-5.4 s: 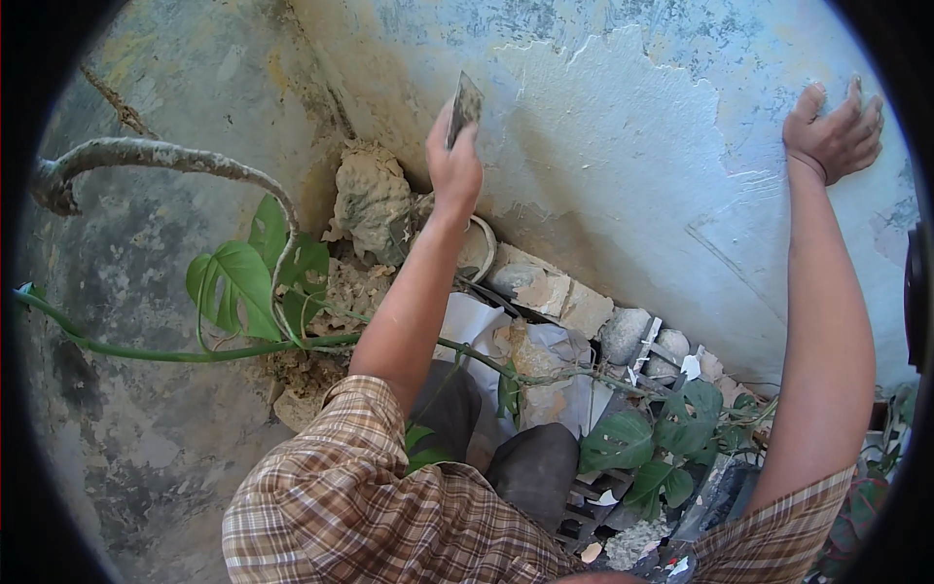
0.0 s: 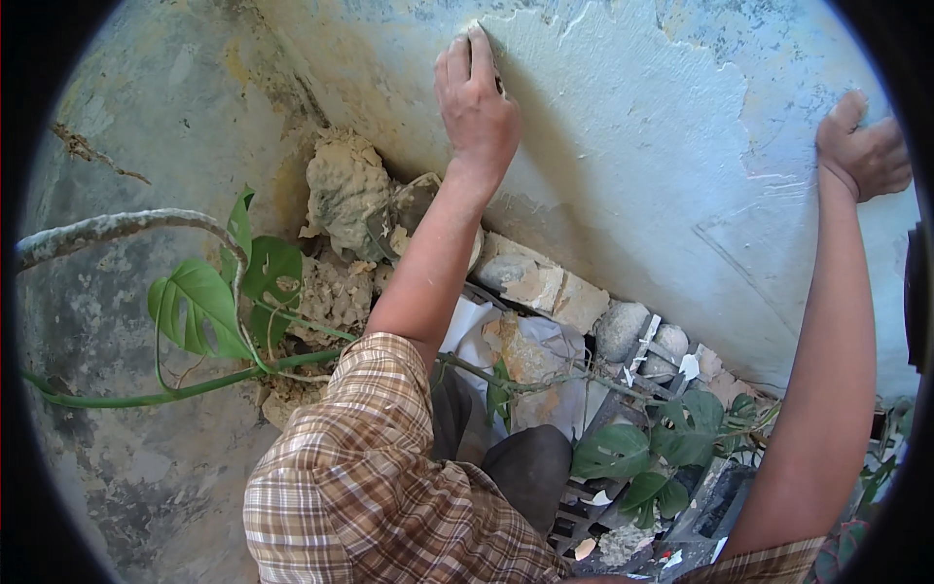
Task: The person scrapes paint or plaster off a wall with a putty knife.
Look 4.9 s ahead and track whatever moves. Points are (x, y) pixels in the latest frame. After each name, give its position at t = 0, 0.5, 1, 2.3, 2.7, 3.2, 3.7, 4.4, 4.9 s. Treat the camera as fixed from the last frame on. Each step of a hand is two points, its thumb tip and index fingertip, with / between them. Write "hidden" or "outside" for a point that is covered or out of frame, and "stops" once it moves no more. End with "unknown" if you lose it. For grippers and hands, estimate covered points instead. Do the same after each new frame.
plaster-stained metal putty knife: (485, 51) (494, 98) outside outside outside outside (410, 89) (264, 476) (413, 491)
left hand: (487, 76)/(478, 36) (497, 122)/(489, 78) unknown

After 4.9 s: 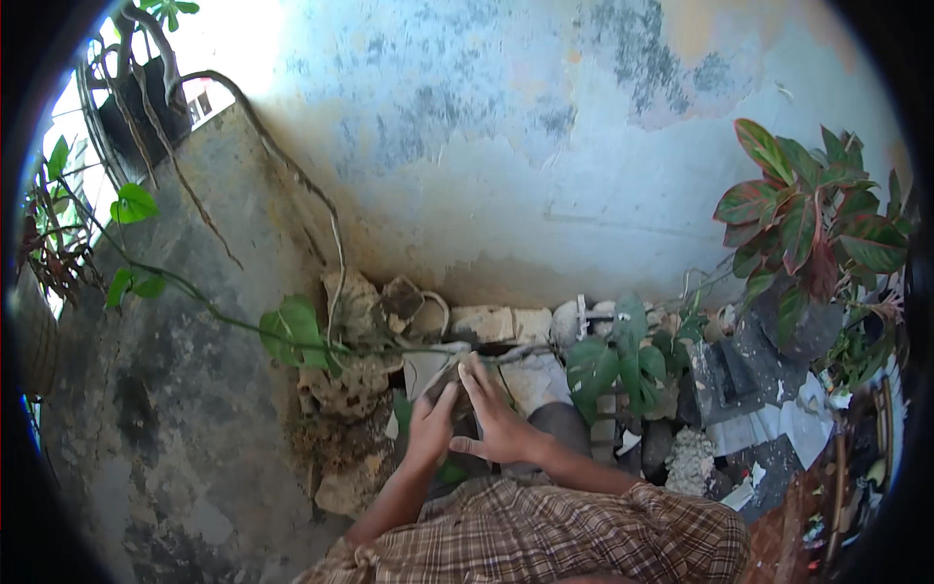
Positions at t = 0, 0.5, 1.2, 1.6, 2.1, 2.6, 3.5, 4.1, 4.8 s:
plaster-stained metal putty knife: (445, 375) (582, 377) (675, 502) (627, 347) (593, 208) (585, 224) (578, 126) (544, 141) (534, 144)
left hand: (451, 385)/(455, 368) (527, 388)/(535, 360) (476, 56)/(449, 23) (472, 62)/(457, 31) (472, 67)/(461, 35) unknown
right hand: (449, 445)/(467, 366) (578, 384)/(578, 372) (674, 502)/(689, 496) (630, 341)/(656, 320) (597, 198)/(610, 199) (581, 221)/(589, 216) (574, 125)/(584, 126) (537, 141)/(550, 139) (531, 139)/(542, 139)

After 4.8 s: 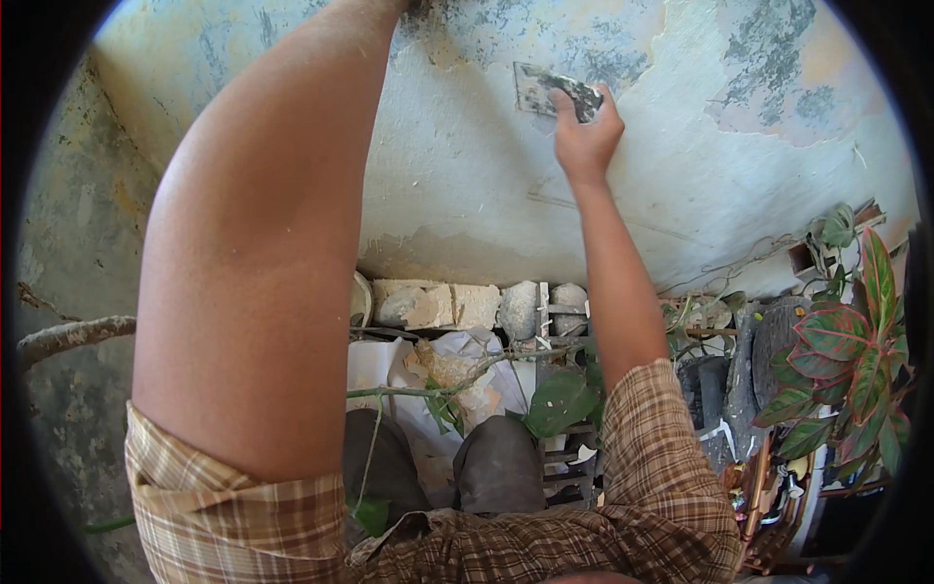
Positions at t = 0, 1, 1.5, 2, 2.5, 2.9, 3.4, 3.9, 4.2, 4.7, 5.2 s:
plaster-stained metal putty knife: (555, 93) (571, 92) (570, 89) (561, 79) (577, 70) (555, 66) (581, 69) (582, 62) (547, 53) (526, 51) (526, 52)
right hand: (553, 86)/(569, 89) (571, 85)/(583, 94) (578, 81)/(591, 89) (561, 76)/(581, 79) (576, 61)/(589, 71) (558, 62)/(574, 65) (559, 59)/(579, 66) (571, 54)/(584, 61) (559, 47)/(577, 55) (545, 44)/(562, 44) (529, 48)/(542, 39)

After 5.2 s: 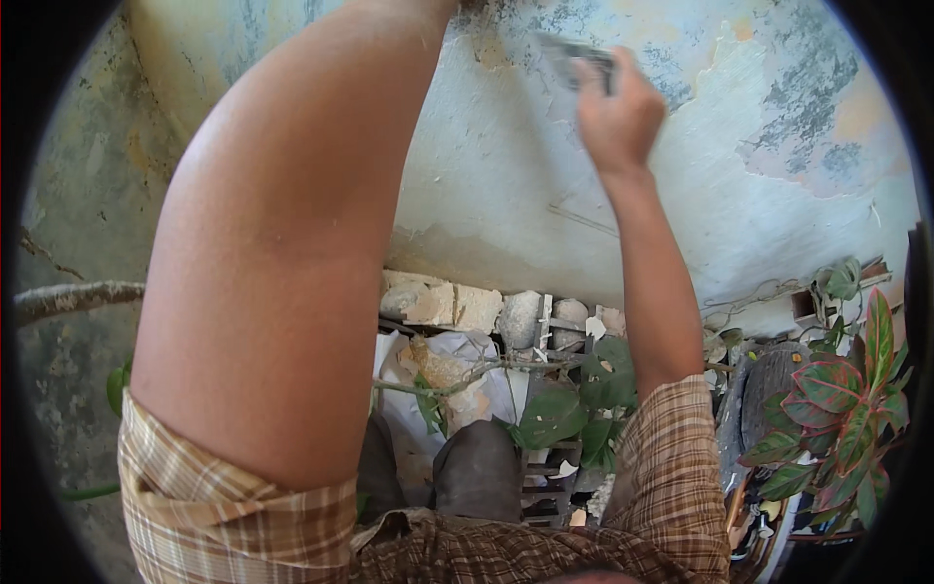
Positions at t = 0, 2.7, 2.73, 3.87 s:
plaster-stained metal putty knife: (576, 64) (624, 505) (622, 510) (609, 557)
right hand: (580, 61)/(594, 55) (629, 514)/(633, 495) (630, 520)/(633, 501) (627, 569)/(618, 550)

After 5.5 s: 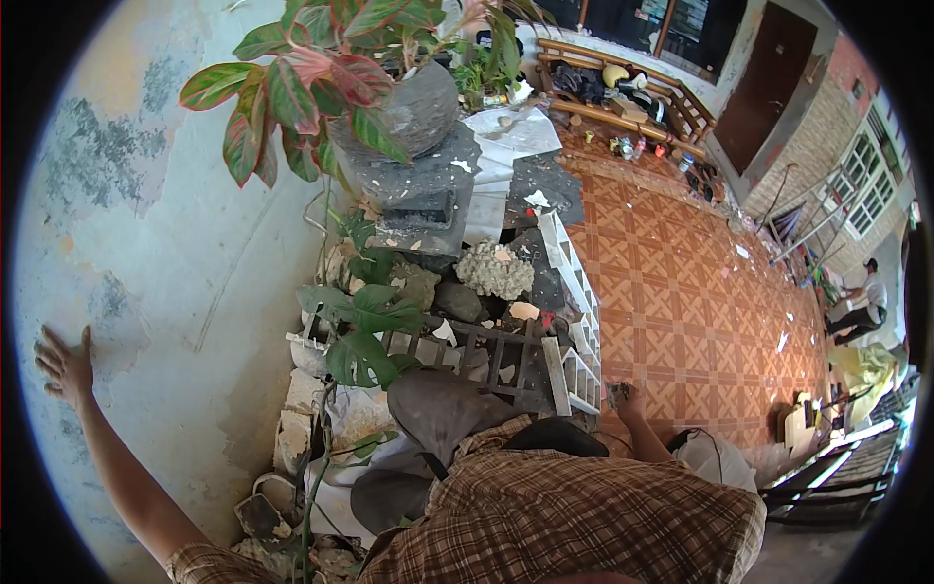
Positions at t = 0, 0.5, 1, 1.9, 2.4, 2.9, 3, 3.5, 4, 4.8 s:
plaster-stained metal putty knife: (619, 396) (624, 443) (619, 401) (585, 362) (584, 358) (572, 359) (570, 360) (575, 357) (561, 310) (543, 343)
right hand: (614, 392)/(618, 386) (628, 437)/(634, 432) (618, 399)/(622, 395) (592, 358)/(593, 355) (587, 362)/(587, 361) (578, 364)/(574, 362) (577, 365)/(573, 363) (581, 361)/(573, 357) (562, 321)/(563, 315) (545, 342)/(536, 338)

